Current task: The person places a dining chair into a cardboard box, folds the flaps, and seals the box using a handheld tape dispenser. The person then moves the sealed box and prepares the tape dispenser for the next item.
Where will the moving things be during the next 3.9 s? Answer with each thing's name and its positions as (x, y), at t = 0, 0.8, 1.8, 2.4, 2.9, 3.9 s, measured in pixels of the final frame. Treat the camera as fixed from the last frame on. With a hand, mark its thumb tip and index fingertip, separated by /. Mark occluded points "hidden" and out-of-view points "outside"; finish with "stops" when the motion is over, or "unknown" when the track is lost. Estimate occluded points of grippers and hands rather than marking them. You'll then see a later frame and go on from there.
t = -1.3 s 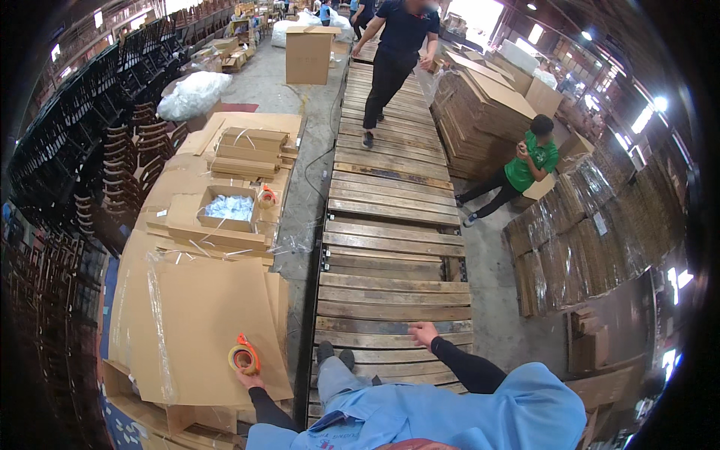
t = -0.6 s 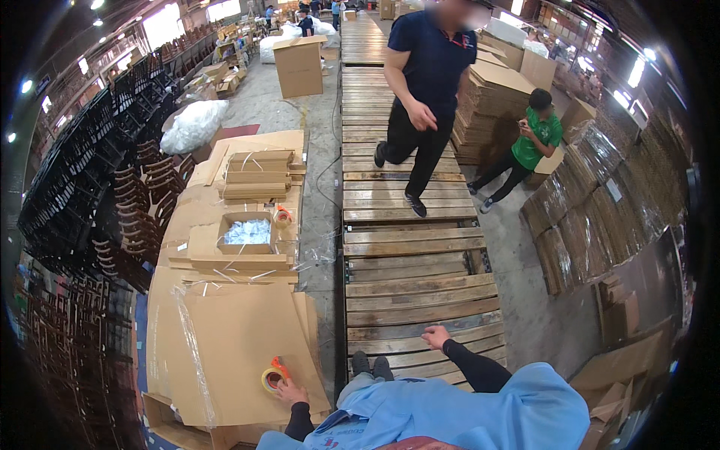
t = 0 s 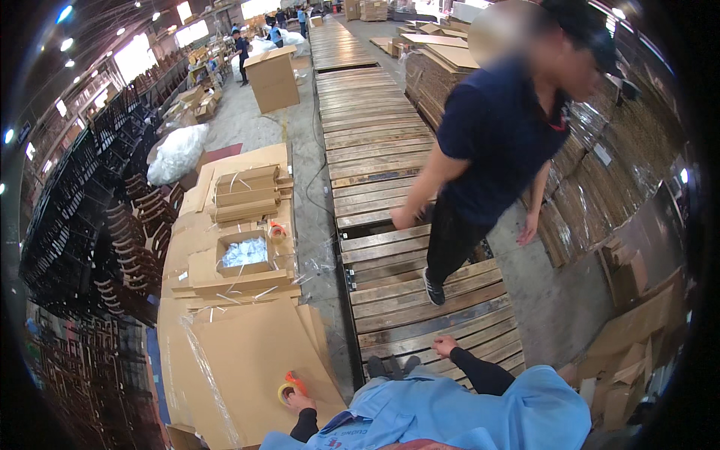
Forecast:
left hand: (307, 398)/(295, 389) (366, 355)/(355, 349) (400, 348)/(390, 344) (385, 360)/(374, 357) (381, 367)/(370, 366) (370, 313)/(359, 315)
right hand: (429, 347)/(431, 343) (444, 354)/(446, 348) (463, 378)/(462, 375) (468, 378)/(462, 379) (474, 375)/(470, 375) (465, 332)/(463, 337)

